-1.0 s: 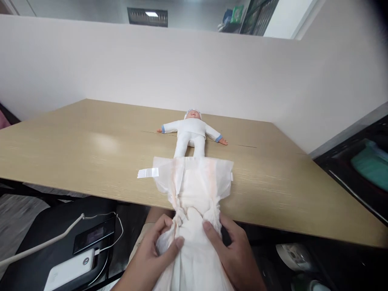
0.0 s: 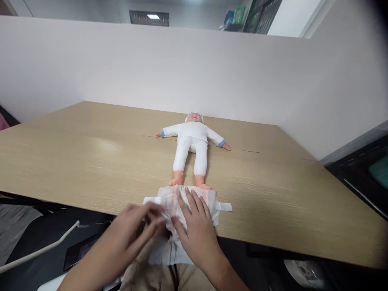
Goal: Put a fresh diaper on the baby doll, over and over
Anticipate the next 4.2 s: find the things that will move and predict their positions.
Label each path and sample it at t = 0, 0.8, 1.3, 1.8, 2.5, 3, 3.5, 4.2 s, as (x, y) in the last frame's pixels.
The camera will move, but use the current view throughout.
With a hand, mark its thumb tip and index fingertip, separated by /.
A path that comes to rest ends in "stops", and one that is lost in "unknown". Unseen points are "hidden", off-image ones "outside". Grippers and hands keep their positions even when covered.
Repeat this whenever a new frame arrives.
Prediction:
baby doll in white outfit: (193, 138) (194, 138) (194, 136) (191, 125) stops
white disposable diaper: (182, 222) (182, 225) (185, 219) (184, 206) (186, 193) (184, 168) stops
left hand: (160, 220)/(165, 215) (191, 176)/(206, 172) (200, 170)/(210, 170) (201, 145)/(214, 145) (199, 138)/(209, 129) (199, 135)/(206, 127) (198, 135)/(206, 129) (198, 140)/(202, 133)
right hand: (175, 215)/(176, 192) (175, 217)/(176, 194) (176, 212)/(178, 189) (175, 193)/(176, 175) (175, 164)/(179, 154) (176, 145)/(179, 138) unknown

